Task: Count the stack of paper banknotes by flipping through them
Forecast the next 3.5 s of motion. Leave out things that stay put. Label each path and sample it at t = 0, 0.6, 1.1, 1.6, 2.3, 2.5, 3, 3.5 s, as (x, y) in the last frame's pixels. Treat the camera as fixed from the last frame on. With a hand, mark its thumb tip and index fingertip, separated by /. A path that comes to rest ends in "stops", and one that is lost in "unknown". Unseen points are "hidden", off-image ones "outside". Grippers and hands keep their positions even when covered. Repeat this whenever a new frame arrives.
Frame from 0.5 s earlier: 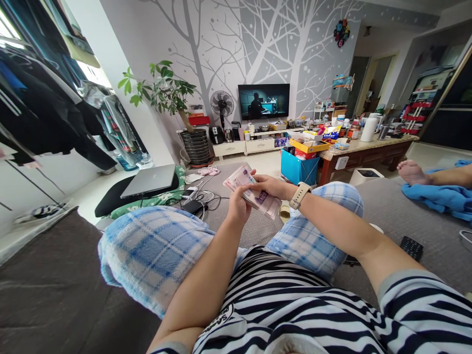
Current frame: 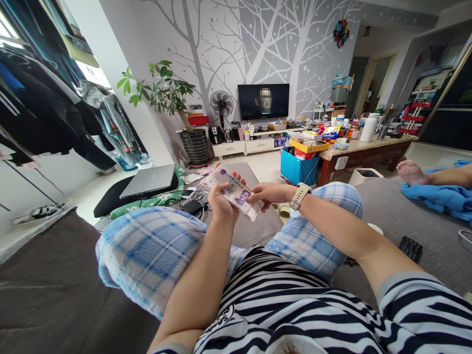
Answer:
left hand: (229, 183)/(221, 163) (230, 183)/(228, 169) (236, 183)/(240, 175) (236, 182)/(240, 176) (238, 181)/(242, 175) (237, 181)/(242, 175) (232, 182)/(231, 175) (230, 183)/(221, 172)
right hand: (243, 202)/(246, 204) (253, 223)/(231, 181) (252, 220)/(229, 184) (254, 222)/(230, 185) (252, 222)/(230, 185) (251, 222)/(230, 184) (248, 220)/(236, 175) (241, 216)/(237, 185)

